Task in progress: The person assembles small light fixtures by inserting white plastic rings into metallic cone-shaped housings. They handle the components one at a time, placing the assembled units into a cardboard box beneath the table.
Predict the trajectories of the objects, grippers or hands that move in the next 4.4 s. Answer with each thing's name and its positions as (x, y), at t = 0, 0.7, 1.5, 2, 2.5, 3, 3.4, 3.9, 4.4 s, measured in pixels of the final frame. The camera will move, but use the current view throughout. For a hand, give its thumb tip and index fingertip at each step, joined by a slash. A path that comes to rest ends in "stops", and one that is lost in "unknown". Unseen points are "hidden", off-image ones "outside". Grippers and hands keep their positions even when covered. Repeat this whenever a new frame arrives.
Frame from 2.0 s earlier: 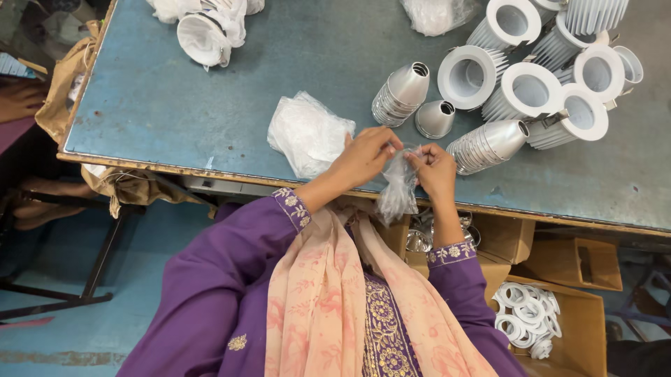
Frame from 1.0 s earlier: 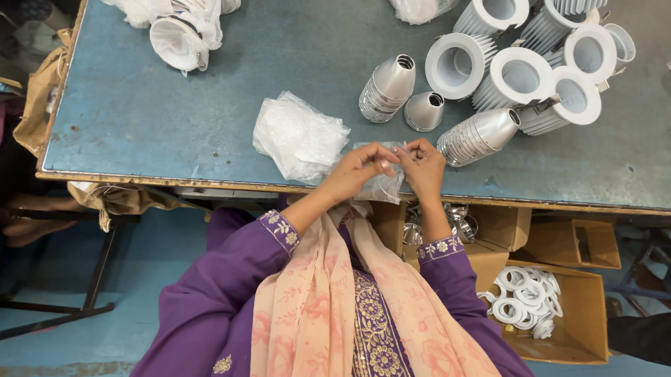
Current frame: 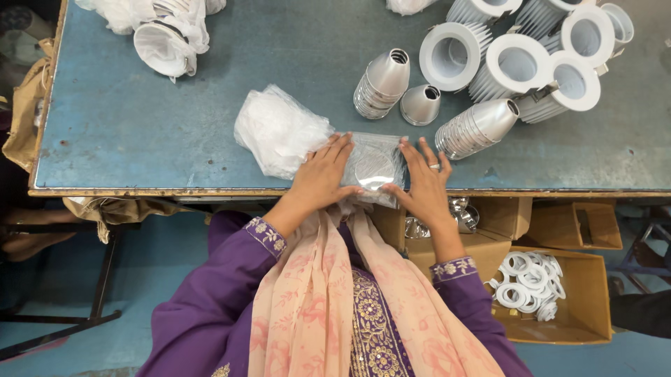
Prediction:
small clear plastic bag: (374, 168) (362, 158) (337, 163) (347, 170) stops
bundle of translucent plastic bags: (281, 132) (281, 132) (244, 132) (236, 155) (241, 161) (268, 161) (262, 186) (235, 231) (89, 294)
left hand: (360, 194)/(350, 141) (351, 180)/(342, 129) (257, 149)/(240, 120) (217, 150)/(219, 149) (236, 143)/(234, 134) (261, 157)/(241, 128) (251, 187)/(260, 155) (239, 195)/(257, 151) (258, 226)/(200, 174)
right hand: (381, 187)/(402, 147) (384, 175)/(399, 140) (360, 181)/(361, 173) (281, 147)/(289, 111) (265, 158)/(265, 99) (292, 148)/(300, 109) (301, 158)/(292, 121) (291, 190)/(320, 162) (374, 248)/(425, 246)

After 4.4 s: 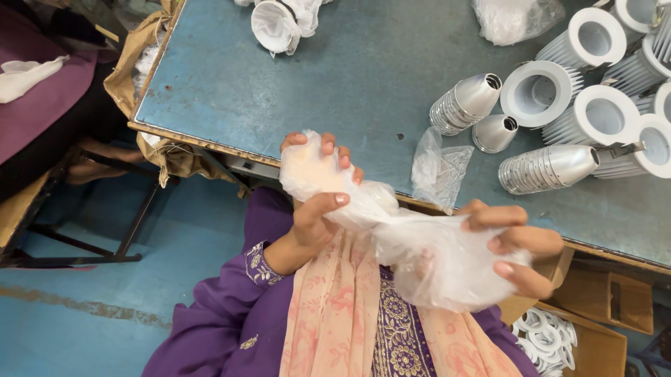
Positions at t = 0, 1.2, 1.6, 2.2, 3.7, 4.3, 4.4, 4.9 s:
bundle of translucent plastic bags: (333, 186) (312, 186) (329, 182) (360, 194) (364, 202) (382, 199) (388, 197) (387, 191)
plastic-wrapped white discs: (451, 262) (360, 136) (379, 134) stops
left hand: (340, 200)/(304, 139) (281, 146)/(314, 123) (303, 139)/(321, 126) (382, 226)/(373, 163) (366, 225)/(360, 189) (341, 220)/(334, 191) (338, 215)/(331, 200) (291, 175)/(291, 167)
right hand: (454, 248)/(506, 259) (359, 152)/(376, 97) (364, 215)/(359, 194) (373, 202)/(366, 167) (374, 206)/(367, 185) (411, 184)/(407, 167) (422, 182)/(419, 166) (455, 182)/(461, 166)

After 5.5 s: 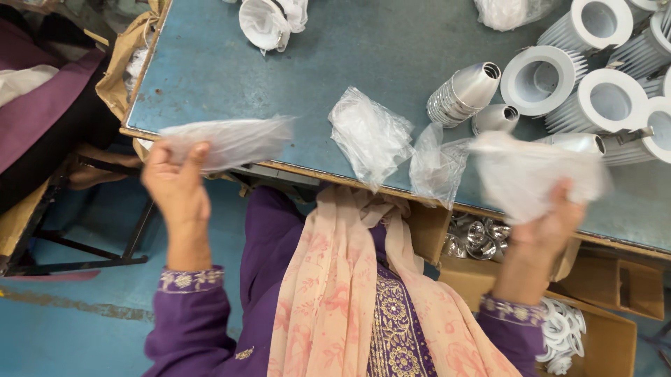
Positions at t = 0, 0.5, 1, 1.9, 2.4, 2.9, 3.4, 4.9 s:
bundle of translucent plastic bags: (225, 143) (317, 144) (353, 161) (378, 179) (368, 180) (364, 171) (367, 173) (419, 144)
left hand: (207, 141)/(186, 131) (276, 150)/(276, 131) (320, 159)/(315, 136) (345, 186)/(346, 162) (332, 165)/(335, 153) (329, 163)/(330, 151) (333, 165)/(332, 153) (409, 132)/(404, 130)
right hand: (564, 180)/(571, 156) (383, 106)/(398, 83) (382, 182)/(395, 144) (444, 156)/(437, 157) (409, 176)/(398, 171) (388, 190)/(388, 172) (390, 189)/(389, 180) (448, 150)/(398, 133)

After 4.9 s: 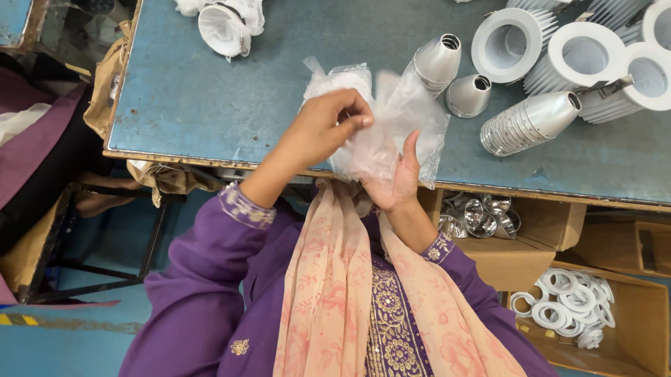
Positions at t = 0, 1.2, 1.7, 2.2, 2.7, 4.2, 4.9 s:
small clear plastic bag: (432, 147) (432, 147) (432, 147) (432, 147) (432, 147) (402, 146) (427, 135)
bundle of translucent plastic bags: (386, 131) (366, 108) (365, 108) (359, 113) (351, 113) (254, 135) (218, 147)
left hand: (368, 120)/(364, 119) (358, 71)/(352, 72) (337, 75)/(332, 79) (314, 91)/(309, 92) (292, 95)/(290, 97) (212, 135)/(214, 136) (168, 143)/(167, 152)
right hand: (418, 132)/(368, 123) (380, 136)/(372, 129) (378, 138)/(376, 134) (386, 141)/(385, 138) (393, 142)/(391, 141) (409, 143)/(420, 124) (373, 147)/(380, 123)

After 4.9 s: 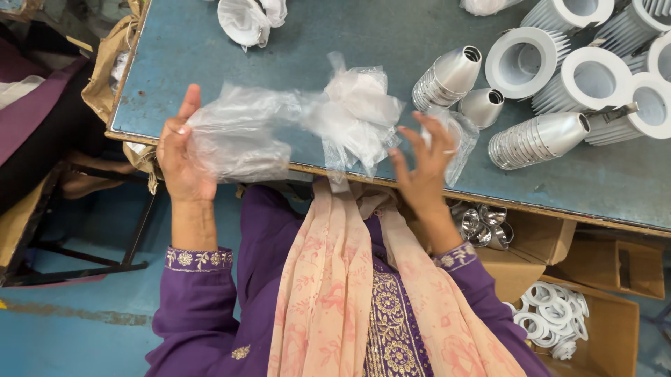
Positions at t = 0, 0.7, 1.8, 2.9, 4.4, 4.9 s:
bundle of translucent plastic bags: (239, 134) (294, 197) (275, 142) (286, 117) (250, 120) (281, 130)
plastic-wrapped white discs: (356, 115) (356, 115) (360, 121) (347, 131) (344, 131) (352, 134)
left hand: (190, 125)/(188, 134) (252, 144)/(260, 154) (295, 152)/(306, 149) (311, 128)/(303, 117) (240, 123)/(208, 102) (261, 128)/(268, 125)
right hand: (391, 149)/(402, 127) (303, 210)/(297, 209) (341, 168)/(337, 156) (379, 133)/(382, 126) (354, 165)/(360, 160) (390, 149)/(390, 156)

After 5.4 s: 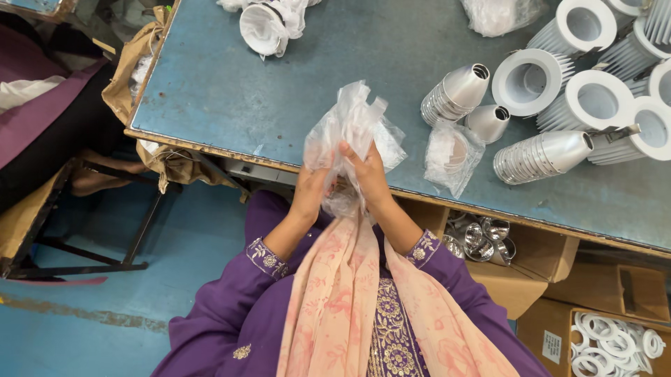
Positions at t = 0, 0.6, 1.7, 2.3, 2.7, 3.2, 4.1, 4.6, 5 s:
bundle of translucent plastic bags: (342, 141) (344, 147) (348, 141) (312, 138) (231, 111) (325, 125) (314, 134) (359, 157) (350, 143)
left hand: (331, 160)/(335, 152) (338, 164)/(333, 146) (326, 158)/(327, 141) (271, 142)/(277, 129) (206, 123)/(209, 126) (308, 133)/(308, 123) (314, 152)/(300, 127) (356, 176)/(353, 146) (338, 143)/(339, 129)
right hand: (346, 144)/(348, 125) (344, 156)/(347, 144) (355, 155)/(361, 154) (396, 142)/(392, 141) (438, 131)/(433, 126) (415, 128)/(401, 138) (385, 137)/(394, 127) (434, 117)/(420, 119) (393, 133)/(381, 127)

